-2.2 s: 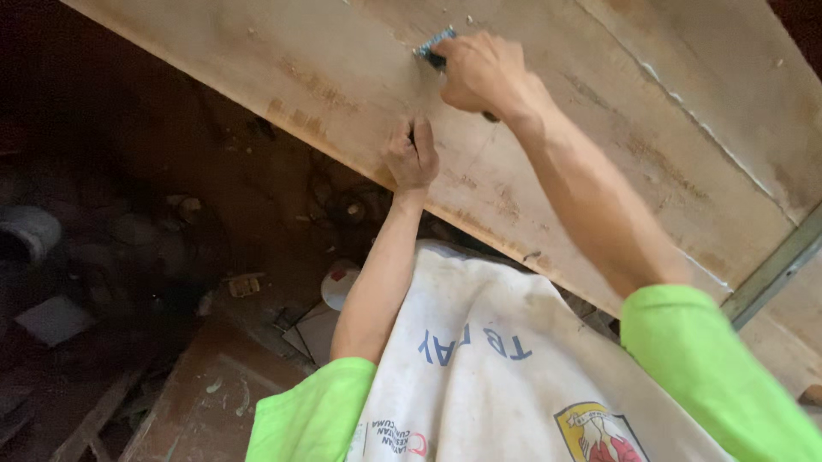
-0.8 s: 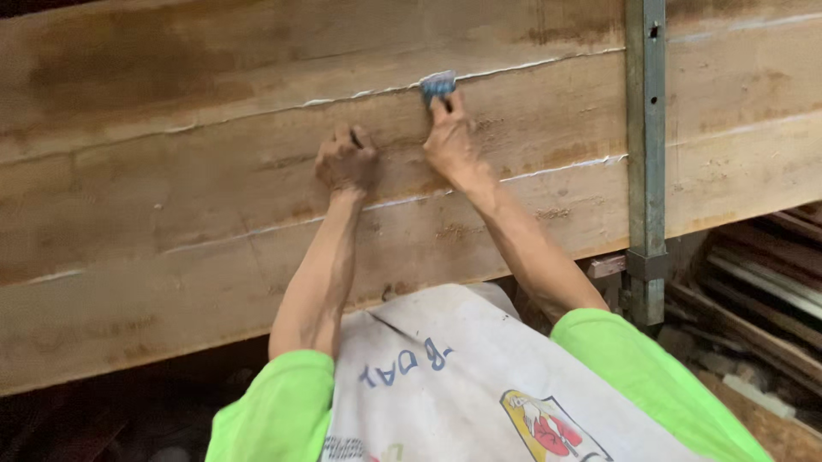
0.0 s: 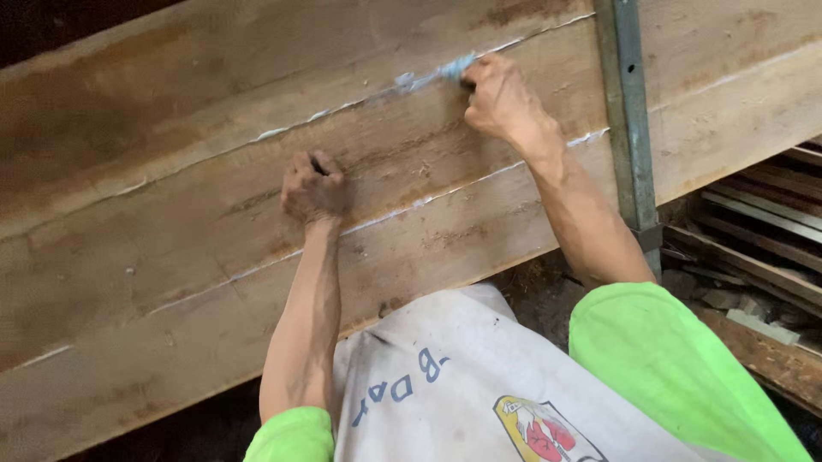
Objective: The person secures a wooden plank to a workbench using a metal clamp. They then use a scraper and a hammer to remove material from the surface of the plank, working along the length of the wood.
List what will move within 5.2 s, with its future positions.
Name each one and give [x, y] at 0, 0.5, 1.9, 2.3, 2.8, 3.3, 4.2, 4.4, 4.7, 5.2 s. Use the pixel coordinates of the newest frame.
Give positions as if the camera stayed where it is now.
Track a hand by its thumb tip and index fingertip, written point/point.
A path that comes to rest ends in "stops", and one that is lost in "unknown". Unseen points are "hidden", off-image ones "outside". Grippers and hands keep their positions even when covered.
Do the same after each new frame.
blue-bladed scraper with dark handle: [467, 77] [509, 75] [307, 153] [230, 174] [179, 176] [152, 176] [162, 138] [162, 159] [216, 184] [78, 282]
left hand: [318, 153]/[315, 163] [315, 151]/[312, 157] [264, 180]/[264, 189] [145, 217]/[154, 223] [132, 209]/[143, 219] [107, 207]/[131, 214] [111, 189]/[133, 193] [101, 189]/[126, 194] [117, 194]/[127, 193] [31, 308]/[43, 302]
right hand: [480, 100]/[463, 85] [528, 84]/[507, 69] [315, 167]/[298, 146] [245, 199]/[237, 173] [190, 196]/[191, 174] [167, 188]/[149, 172] [203, 141]/[170, 148] [191, 165]/[177, 162] [222, 189]/[214, 180] [91, 291]/[81, 275]

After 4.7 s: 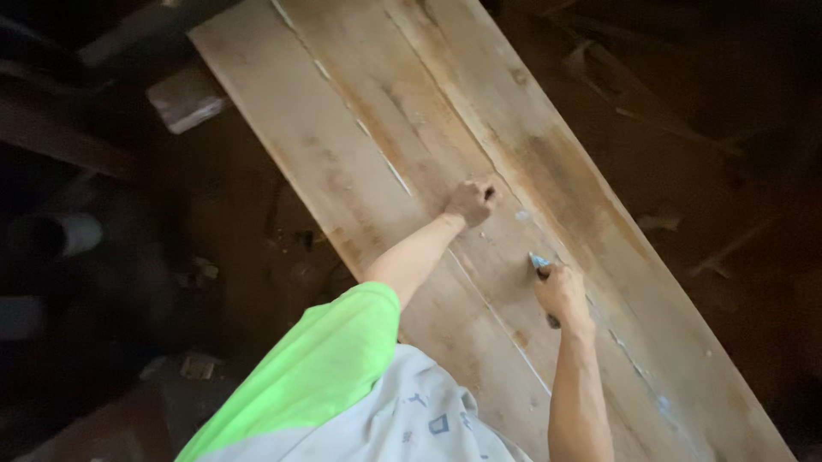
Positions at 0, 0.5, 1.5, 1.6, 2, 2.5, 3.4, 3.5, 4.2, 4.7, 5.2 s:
blue-bladed scraper with dark handle: [542, 273] [463, 196] [388, 152] [381, 148] [352, 132] [389, 149] [447, 147] [443, 130] [454, 96] [467, 101] [487, 116]
left hand: [499, 196]/[493, 197] [410, 147]/[409, 151] [291, 107]/[289, 108] [292, 108]/[290, 108] [292, 106]/[291, 107] [300, 100]/[299, 103] [381, 72]/[377, 74] [387, 71]/[382, 71] [409, 77]/[403, 71] [416, 70]/[409, 63] [412, 80]/[406, 72]
right hand: [544, 281]/[540, 269] [463, 208]/[464, 195] unknown

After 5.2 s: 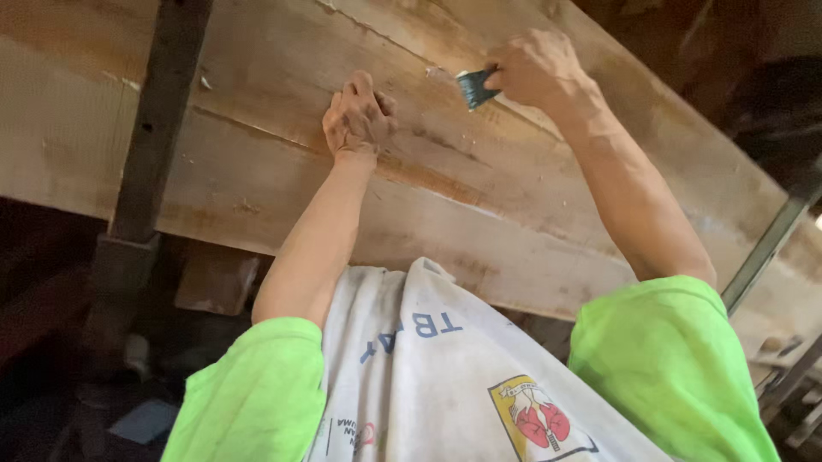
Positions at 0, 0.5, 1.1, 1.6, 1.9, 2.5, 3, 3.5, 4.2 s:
blue-bladed scraper with dark handle: [484, 85] [454, 42] outside outside outside [553, 128] [558, 138] [498, 190] [524, 239]
left hand: [375, 95]/[364, 91] [379, 92]/[368, 87] [381, 83]/[367, 78] [385, 79]/[374, 78] [407, 74]/[391, 70] [394, 82]/[380, 65] [509, 129]/[506, 128] [525, 137]/[516, 136] [531, 121]/[530, 109]
right hand: [489, 82]/[491, 65] [453, 30]/[455, 8] outside outside outside [558, 124]/[560, 123] [549, 159]/[558, 150] [522, 172]/[519, 177] [535, 212]/[530, 203]

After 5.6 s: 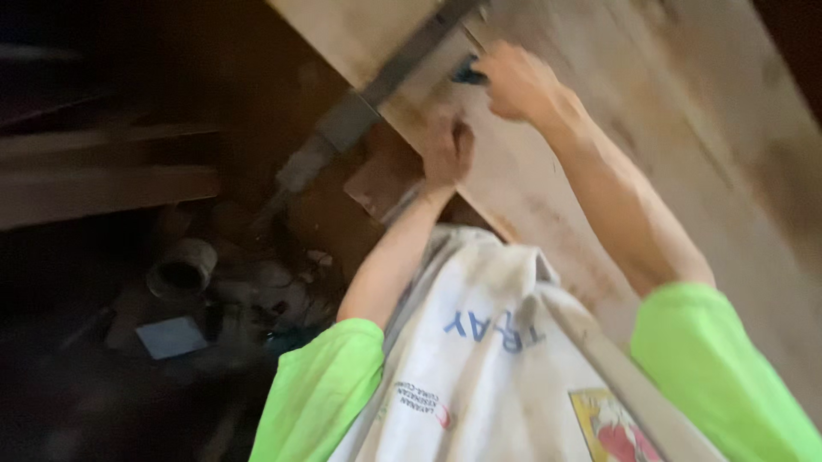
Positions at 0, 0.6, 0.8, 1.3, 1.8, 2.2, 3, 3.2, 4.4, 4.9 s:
blue-bladed scraper with dark handle: [475, 72] [627, 235] [618, 222] [628, 244] [642, 269] [604, 240] [590, 212] [584, 208] [654, 169] [615, 187]
left hand: [465, 128]/[461, 115] [488, 134]/[483, 125] [526, 153]/[520, 145] [562, 202]/[568, 193] [575, 206]/[571, 199] [589, 198]/[579, 191] [576, 122]/[565, 116] [587, 121]/[573, 116] [615, 115]/[601, 114] [563, 106]/[543, 107]
right hand: [498, 93]/[475, 66] [641, 249]/[629, 238] [623, 242]/[617, 228] [615, 256]/[619, 248] [642, 271]/[634, 275] [602, 251]/[605, 245] [582, 230]/[583, 214] [569, 217]/[574, 204] [640, 176]/[650, 171] [615, 165]/[609, 169]

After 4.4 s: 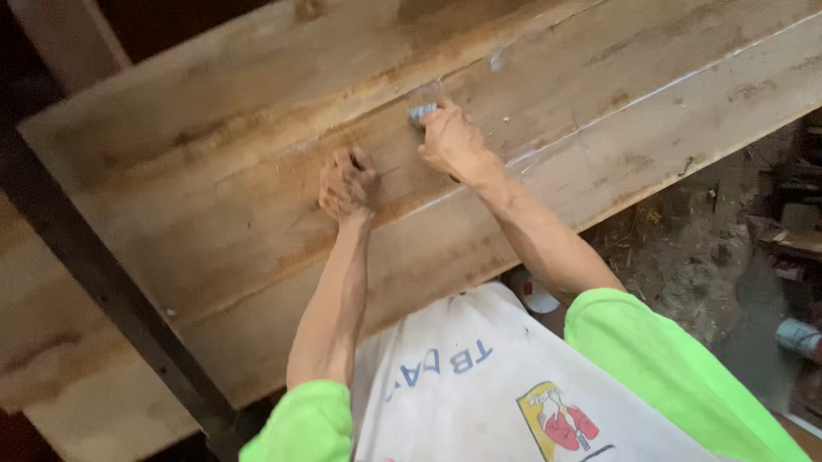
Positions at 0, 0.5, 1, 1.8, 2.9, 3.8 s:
blue-bladed scraper with dark handle: [426, 122] [441, 140] [511, 204] [557, 279] [656, 223] [598, 181]
left hand: [356, 154]/[352, 164] [333, 199]/[330, 213] [320, 157]/[314, 170] [551, 231]/[539, 232] [597, 214]/[586, 214] [553, 216]/[543, 218]
right hand: [428, 141]/[428, 125] [416, 142]/[420, 142] [505, 225]/[507, 210] [554, 304]/[559, 281] [658, 230]/[651, 217] [611, 195]/[600, 175]

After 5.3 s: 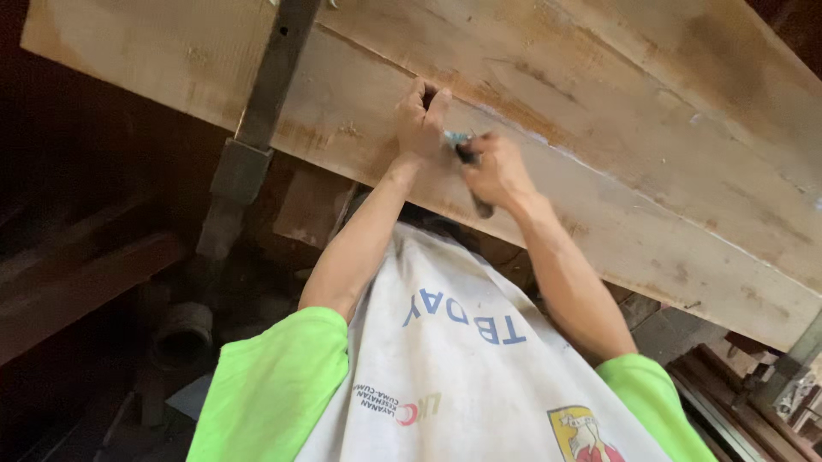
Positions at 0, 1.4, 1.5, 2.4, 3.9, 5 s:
blue-bladed scraper with dark handle: [464, 153] [370, 90] [395, 85] [613, 214] [688, 238] hidden
left hand: [443, 87]/[438, 99] [392, 125]/[389, 124] [396, 122]/[391, 122] [506, 129]/[488, 130] [642, 350]/[630, 344] [771, 374]/[763, 365]
right hand: [466, 161]/[464, 146] [413, 80]/[381, 72] [420, 90]/[405, 80] [555, 198]/[560, 189] [622, 355]/[612, 348] [769, 389]/[764, 382]

